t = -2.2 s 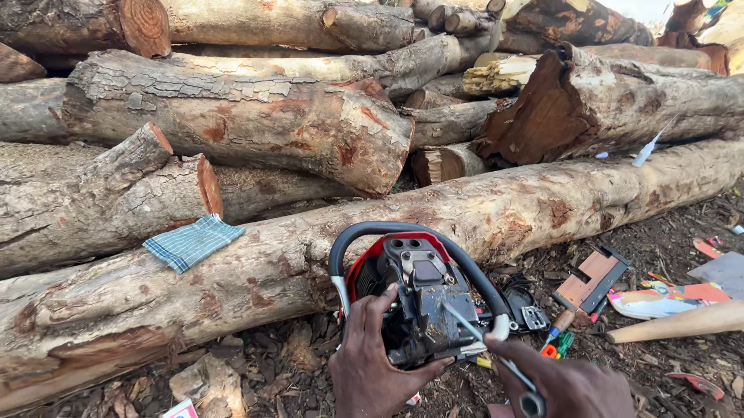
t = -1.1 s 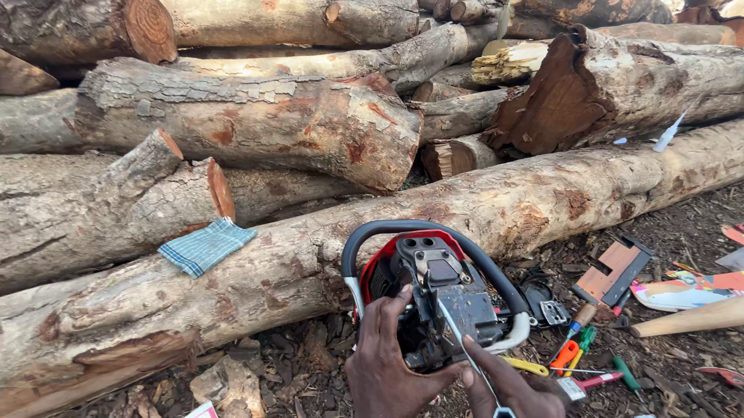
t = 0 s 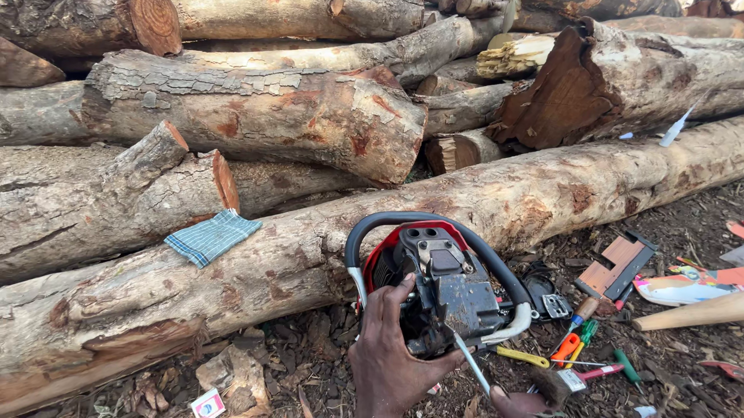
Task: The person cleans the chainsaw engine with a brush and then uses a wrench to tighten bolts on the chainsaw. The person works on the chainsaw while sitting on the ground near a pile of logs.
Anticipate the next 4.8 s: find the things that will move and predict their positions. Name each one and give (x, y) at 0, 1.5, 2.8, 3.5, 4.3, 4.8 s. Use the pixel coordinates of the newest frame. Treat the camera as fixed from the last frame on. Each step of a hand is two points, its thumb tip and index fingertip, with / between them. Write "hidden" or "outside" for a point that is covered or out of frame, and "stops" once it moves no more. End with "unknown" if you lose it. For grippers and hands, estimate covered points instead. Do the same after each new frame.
red and black chainsaw: (435, 286) (430, 284) (432, 283) (450, 286) (472, 314) (464, 327)
metal T-shaped socket wrench with screwdriver tip: (479, 374) (579, 324) (512, 308) (539, 305) (604, 363) (595, 400)
left hand: (469, 358)/(408, 274) (463, 352)/(402, 274) (458, 345)/(403, 271) (479, 345)/(432, 269) (533, 361)/(514, 284) (536, 392)/(528, 320)
right hand: (476, 371)/(480, 346) (574, 324)/(579, 330) (528, 301)/(536, 307) (547, 306)/(561, 314) (632, 371)/(610, 360) (598, 405)/(597, 406)

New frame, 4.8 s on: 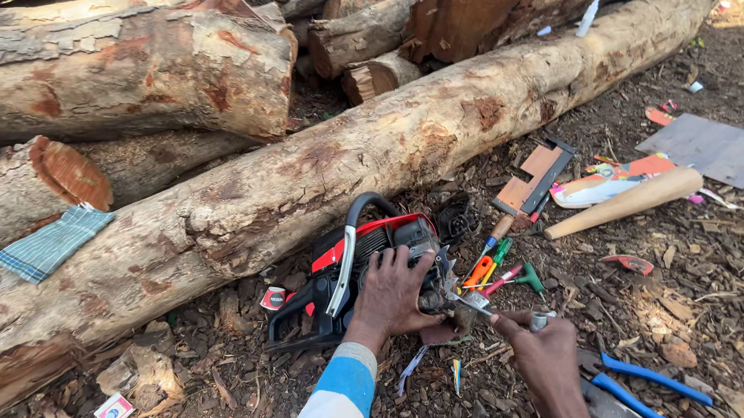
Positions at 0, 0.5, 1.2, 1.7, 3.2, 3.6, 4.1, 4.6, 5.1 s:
metal T-shaped socket wrench with screwdriver tip: (498, 316) (489, 313) (483, 316) (486, 319) (494, 337) (491, 348) stops
right hand: (499, 321)/(500, 321) (498, 322)/(496, 330) (492, 322)/(489, 328) (495, 326)/(490, 331) (494, 341)/(489, 345) (493, 350)/(495, 358) stops

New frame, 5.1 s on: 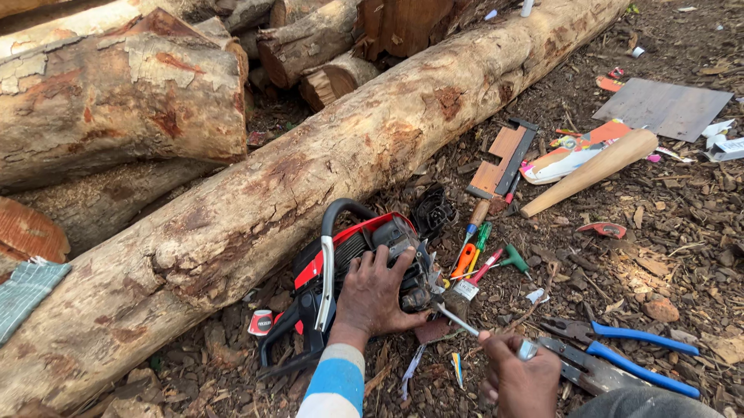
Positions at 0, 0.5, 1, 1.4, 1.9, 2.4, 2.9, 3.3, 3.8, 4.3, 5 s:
metal T-shaped socket wrench with screwdriver tip: (482, 334) (487, 333) (484, 339) (483, 334) (493, 338) (481, 335) (493, 333) (706, 360) (573, 283) (568, 289) (496, 320)
right hand: (486, 335)/(487, 344) (489, 336)/(490, 344) (487, 339)/(491, 349) (487, 333)/(497, 348) (494, 338)/(500, 348) (486, 339)/(495, 350) (508, 335)/(515, 346) (738, 339)/(707, 318) (591, 293)/(576, 278) (577, 291)/(566, 277) (509, 315)/(494, 312)

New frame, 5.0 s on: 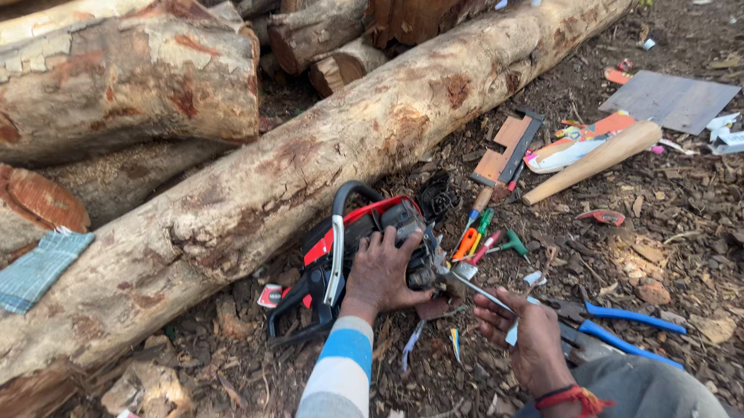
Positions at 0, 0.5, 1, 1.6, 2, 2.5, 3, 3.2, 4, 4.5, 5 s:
metal T-shaped socket wrench with screwdriver tip: (494, 301) (490, 304) (487, 307) (472, 297) (468, 309) (464, 314) (454, 313) (455, 293) (467, 301) (478, 275) (472, 247)
right hand: (507, 295)/(492, 293) (498, 300)/(493, 301) (498, 302)/(491, 301) (479, 301)/(481, 301) (471, 314)/(474, 311) (465, 322)/(466, 317) (453, 320)/(453, 307) (455, 300)/(449, 291) (471, 305)/(471, 304) (481, 282)/(479, 273) (475, 248)/(482, 244)

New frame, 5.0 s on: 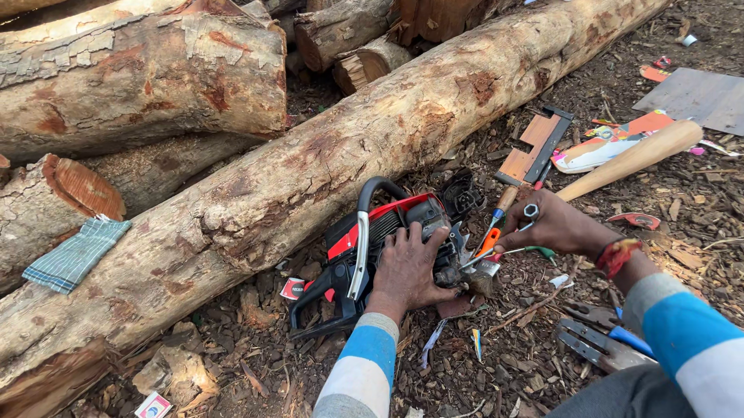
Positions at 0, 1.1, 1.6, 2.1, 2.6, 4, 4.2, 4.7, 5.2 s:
metal T-shaped socket wrench with screwdriver tip: (498, 246) (486, 240) (495, 225) (484, 247) (503, 221) (497, 229) (490, 247) (496, 239) (495, 246)
right hand: (501, 248)/(508, 244) (488, 236)/(512, 225) (486, 239)/(507, 229) (486, 244)/(510, 230) (492, 232)/(517, 222) (486, 244)/(507, 233) (488, 246)/(506, 231) (488, 246)/(512, 235) (491, 249)/(506, 233)

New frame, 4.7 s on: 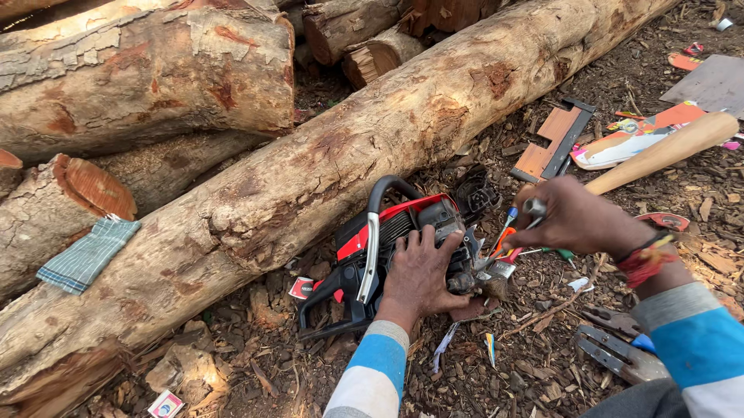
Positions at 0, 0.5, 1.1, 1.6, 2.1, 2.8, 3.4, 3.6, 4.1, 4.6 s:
right hand: (504, 249)/(530, 237) (508, 252)/(523, 235) (510, 251)/(526, 232) (507, 254)/(525, 236) (506, 255)/(520, 231) (503, 258)/(521, 236) (512, 251)/(524, 242) (500, 247)/(523, 255) (517, 235)/(530, 245) (512, 237)/(527, 246)

